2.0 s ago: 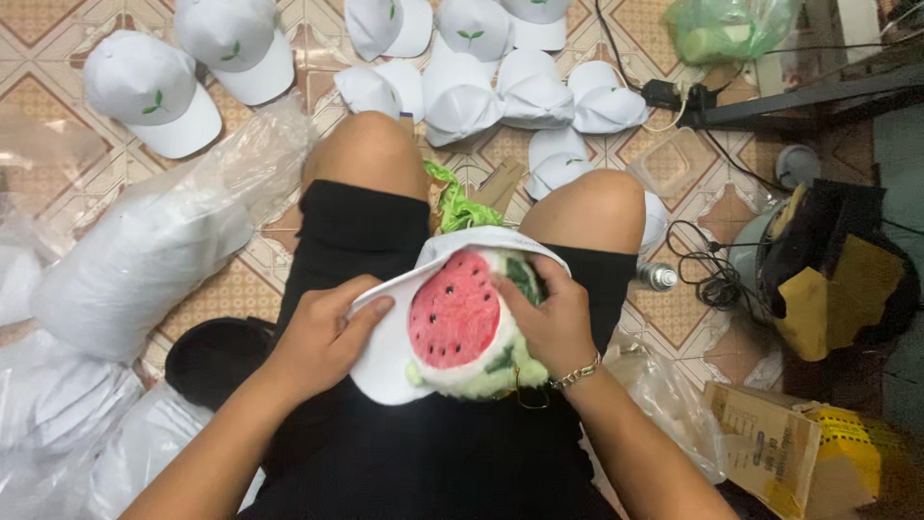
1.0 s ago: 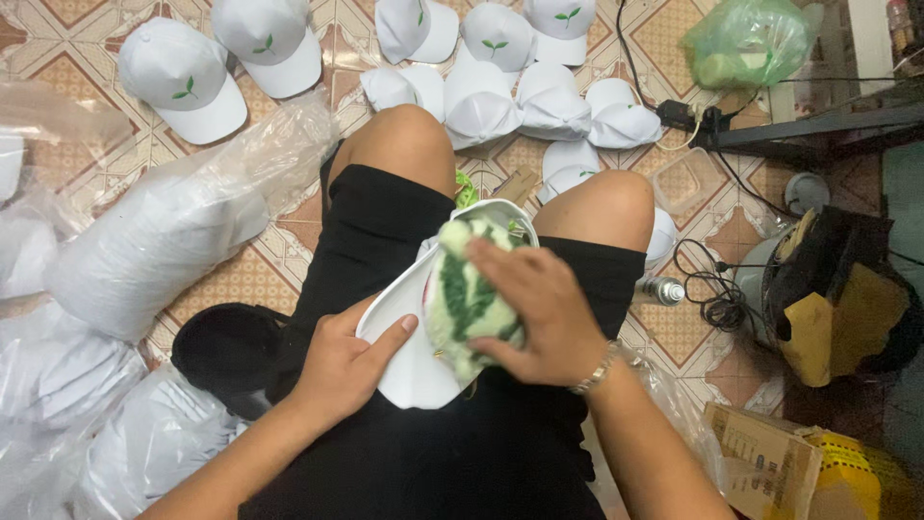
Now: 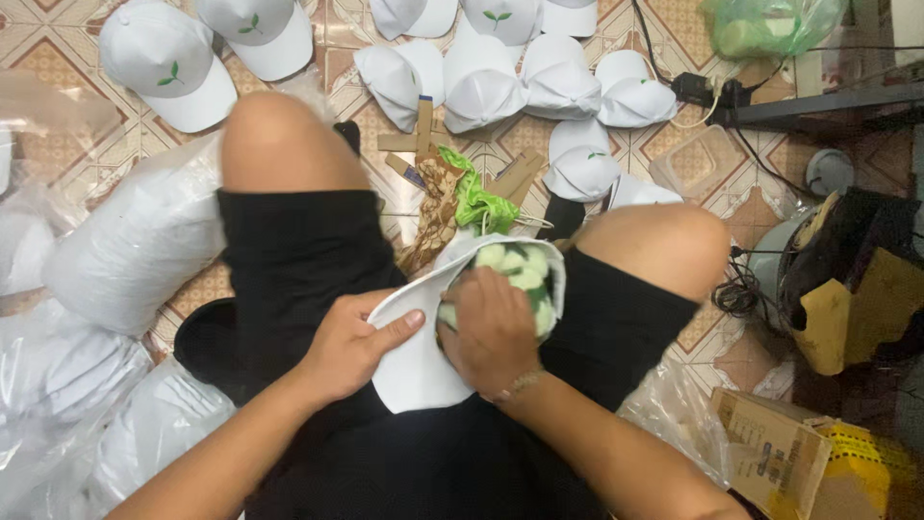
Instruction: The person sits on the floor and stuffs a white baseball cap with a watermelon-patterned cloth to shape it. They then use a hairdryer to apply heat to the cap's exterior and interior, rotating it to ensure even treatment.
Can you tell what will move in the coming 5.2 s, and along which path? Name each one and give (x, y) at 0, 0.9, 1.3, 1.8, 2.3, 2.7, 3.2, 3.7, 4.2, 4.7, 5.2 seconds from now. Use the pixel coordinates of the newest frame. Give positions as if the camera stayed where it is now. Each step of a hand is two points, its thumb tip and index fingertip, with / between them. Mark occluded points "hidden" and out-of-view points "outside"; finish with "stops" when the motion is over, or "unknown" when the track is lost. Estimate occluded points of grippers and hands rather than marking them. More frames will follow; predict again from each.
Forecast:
white baseball cap with green sprout logo: (440, 325) (313, 81) (323, 74) (352, 175) (443, 423) (445, 410) (460, 395) (444, 394) (453, 390) (438, 381) (442, 376)
watermelon plush toy: (508, 286) (343, 25) (337, 23) (387, 113) (516, 255) (555, 314) (533, 319) (519, 268) (536, 303) (517, 277) (522, 289)
brown patterned and green cloth: (455, 205) (442, 190) (451, 152) (666, 154) (430, 412) (517, 371) (563, 356) (510, 413) (553, 399) (505, 439) (539, 381)
left hand: (414, 318)/(427, 312) (283, 71)/(281, 67) (291, 63)/(296, 73) (306, 149)/(317, 162) (406, 352)/(427, 304) (431, 351)/(441, 337) (438, 376)/(450, 323) (417, 364)/(418, 297) (439, 342)/(444, 329) (415, 346)/(429, 325) (424, 359)/(435, 344)
right hand: (434, 312)/(445, 283) (449, 202)/(483, 198) (476, 160)/(478, 169) (759, 162)/(727, 123) (452, 408)/(460, 320) (490, 397)/(484, 351) (447, 348)/(460, 333) (485, 364)/(474, 290) (475, 376)/(468, 323) (497, 397)/(487, 339) (464, 368)/(453, 292)

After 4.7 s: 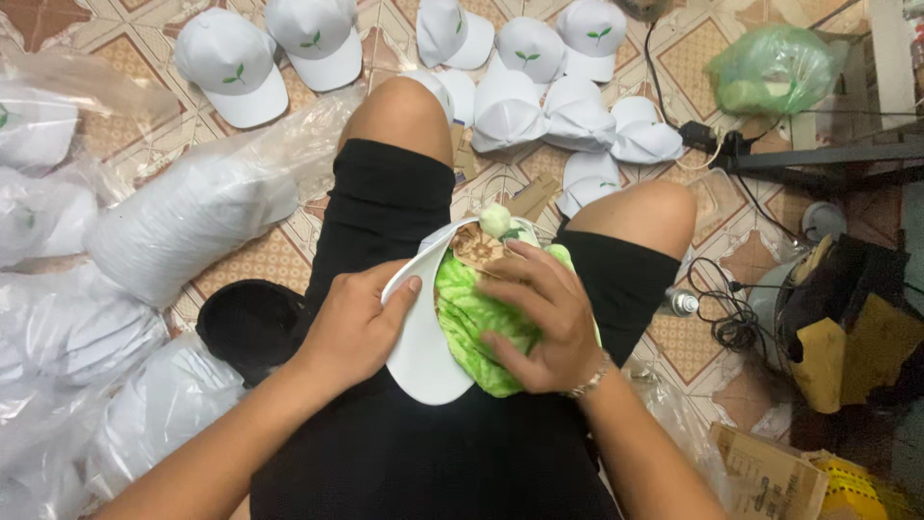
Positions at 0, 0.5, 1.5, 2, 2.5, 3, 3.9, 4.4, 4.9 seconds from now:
white baseball cap with green sprout logo: (433, 318) (437, 317) (426, 302) (423, 301) (433, 298) (441, 299) (442, 288) (499, 310) (456, 283)
watermelon plush toy: (508, 234) (513, 247) (526, 253) (529, 251) (525, 264) (530, 251) (525, 269) (588, 287) (547, 253)
brown patterned and green cloth: (484, 306) (518, 312) (487, 288) (483, 286) (491, 290) (495, 297) (495, 282) (493, 291) (491, 305)
left hand: (417, 281)/(430, 273) (424, 297)/(434, 291) (409, 348)/(406, 362) (420, 340)/(415, 356) (420, 318)/(417, 333) (427, 307)/(423, 324) (422, 335)/(412, 352) (463, 409)/(466, 378) (426, 327)/(430, 293)
right hand: (484, 335)/(479, 279) (457, 327)/(454, 260) (467, 344)/(453, 327) (479, 353)/(461, 317) (441, 341)/(433, 305) (562, 340)/(579, 337) (436, 328)/(435, 314) (542, 325)/(559, 323) (465, 337)/(470, 298)

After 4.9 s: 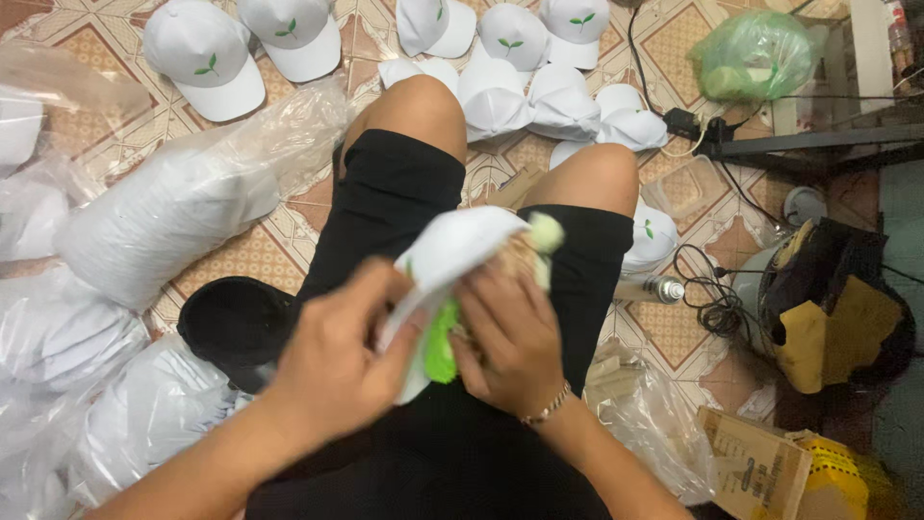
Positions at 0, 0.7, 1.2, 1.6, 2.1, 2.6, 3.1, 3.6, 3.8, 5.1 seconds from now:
white baseball cap with green sprout logo: (448, 274) (423, 283) (422, 313) (428, 309) (426, 307) (423, 302) (430, 309) (421, 299) (421, 306) (477, 325)
watermelon plush toy: (539, 243) (522, 241) (493, 252) (494, 243) (502, 236) (498, 248) (503, 251) (499, 253) (497, 257) hidden
brown patterned and green cloth: (484, 296) (473, 282) (437, 293) (435, 310) (437, 303) (471, 314) (478, 307) (465, 306) (460, 309) hidden
left hand: (418, 320)/(421, 286) (405, 272)/(411, 246) (403, 307)/(414, 240) (400, 309)/(414, 250) (406, 301)/(420, 242) (391, 278)/(400, 234) (407, 293)/(415, 251) (438, 359)/(438, 333) (427, 363)/(438, 344) (436, 330)/(417, 236)
right hand: (459, 330)/(462, 290) (494, 262)/(525, 236) (451, 317)/(427, 276) (437, 293)/(428, 272) (450, 301)/(431, 272) (511, 368)/(529, 318) (484, 333)/(498, 330) (493, 345)/(476, 340) (497, 356)/(479, 354) (529, 295)/(538, 258)

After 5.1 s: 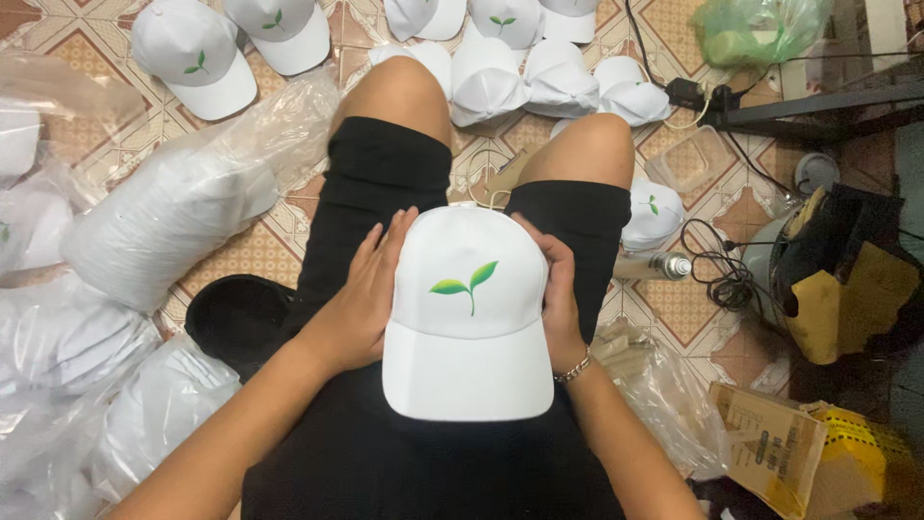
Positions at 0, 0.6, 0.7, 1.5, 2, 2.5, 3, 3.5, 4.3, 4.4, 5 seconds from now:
white baseball cap with green sprout logo: (468, 311) (493, 233) (498, 221) (503, 199) (493, 244) (478, 269) (473, 249) (477, 254) (490, 305) (489, 283) (463, 183)
watermelon plush toy: hidden (482, 304) (495, 291) (469, 277) (459, 313) (447, 301) (434, 289) (430, 292) (457, 342) (460, 348) (466, 277)
brown patterned and green cloth: hidden (455, 274) (457, 268) (509, 227) (498, 294) (481, 288) (464, 281) hidden hidden hidden (460, 202)
left hand: (426, 318)/(400, 223) (445, 256)/(427, 218) (437, 245)/(418, 198) (468, 187)/(485, 168) (460, 287)/(490, 260) (468, 312)/(472, 294) (476, 335)/(496, 300) (498, 334)/(498, 319) (450, 280)/(439, 213) (437, 270)/(432, 199) (404, 205)/(409, 185)
right hand: (520, 278)/(528, 239) (503, 264)/(530, 233) (489, 292)/(560, 263) (546, 273)/(548, 252) (508, 275)/(535, 222) (517, 271)/(526, 271) (529, 297)/(524, 266) (534, 309)/(532, 280) (528, 326)/(538, 285) (527, 297)/(542, 260) (539, 279)/(545, 250)

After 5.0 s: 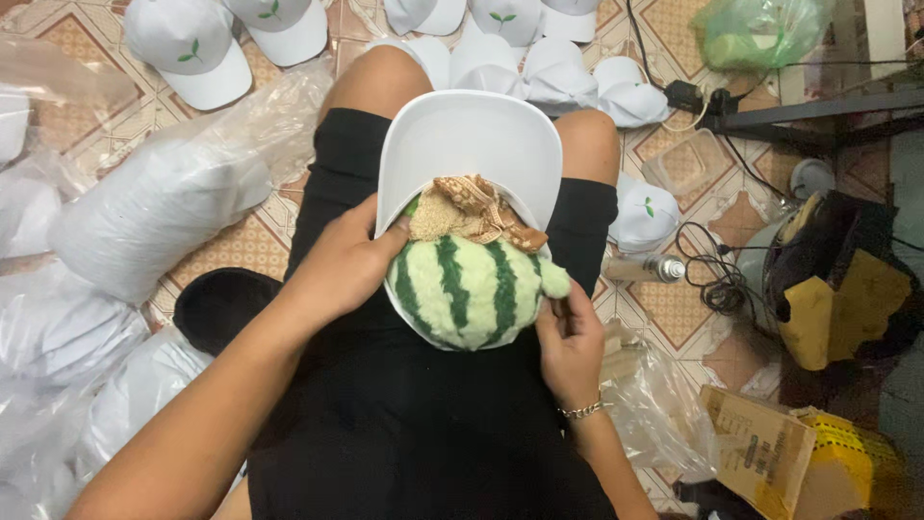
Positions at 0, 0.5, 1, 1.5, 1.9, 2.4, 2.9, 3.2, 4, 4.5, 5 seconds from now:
white baseball cap with green sprout logo: (469, 195) (359, 59) (217, 35) outside (410, 15) (485, 158) (481, 211) (469, 220) (492, 213) (495, 218) (488, 221)
watermelon plush toy: (466, 292) (366, 45) (272, 12) outside (460, 127) (518, 187) (584, 256) (585, 252) (589, 258) (599, 261) (583, 270)
brown patterned and green cloth: (465, 214) (323, 111) (172, 2) outside (414, 42) (456, 129) (498, 218) (468, 238) (562, 238) (574, 236) (556, 243)
yellow and navy cloth: hidden (404, 245) (377, 261) (389, 228) (557, 274) (519, 228) (518, 263) (532, 256) (526, 270) (514, 271) (522, 278)
left hand: (406, 217)/(413, 194) (263, 6)/(308, 14) (199, 18)/(238, 21) (277, 5)/(306, 19) (365, 107)/(359, 61) (465, 276)/(447, 223) (441, 310)/(440, 247) (449, 279)/(447, 232) (447, 252)/(449, 249) (453, 239)/(450, 247) (443, 261)/(444, 267)
right hand: (541, 297)/(550, 267) (476, 172)/(483, 161) (397, 277)/(386, 265) (411, 228)/(422, 221) (657, 235)/(629, 214) (507, 304)/(488, 280) (504, 347)/(462, 310) (478, 356)/(461, 323) (465, 341)/(452, 298) (490, 330)/(483, 287) (461, 343)/(455, 315)

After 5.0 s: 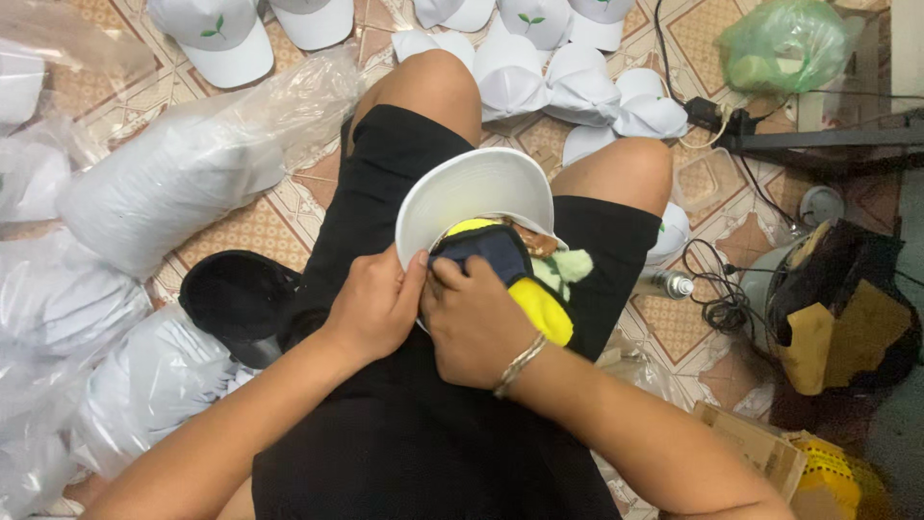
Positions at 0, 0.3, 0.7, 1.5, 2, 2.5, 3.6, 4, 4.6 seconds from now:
white baseball cap with green sprout logo: (474, 217) (479, 197) (490, 196) (518, 312) (506, 306) (591, 132) outside outside outside
watermelon plush toy: (560, 270) (574, 246) (566, 256) hidden hidden hidden outside outside outside
yellow and navy cloth: (502, 274) (473, 277) (476, 276) hidden hidden (537, 195) (524, 20) outside outside
white handheld hairdryer or steamer: (465, 215) (465, 215) (465, 215) (465, 215) (465, 215) hidden (467, 241) (475, 189) (918, 62)
left hand: (427, 253)/(427, 258) (428, 226)/(431, 218) (455, 199)/(447, 219) (444, 360)/(520, 332) (471, 283)/(464, 215) (493, 163)/(451, 137) outside outside outside
right hand: (440, 334)/(436, 306) (473, 292)/(460, 257) (472, 294)/(463, 229) (550, 317)/(630, 247) (526, 317)/(578, 252) (632, 168)/(669, 116) (457, 243)/(455, 240) (493, 210)/(486, 209) (839, 59)/(833, 33)

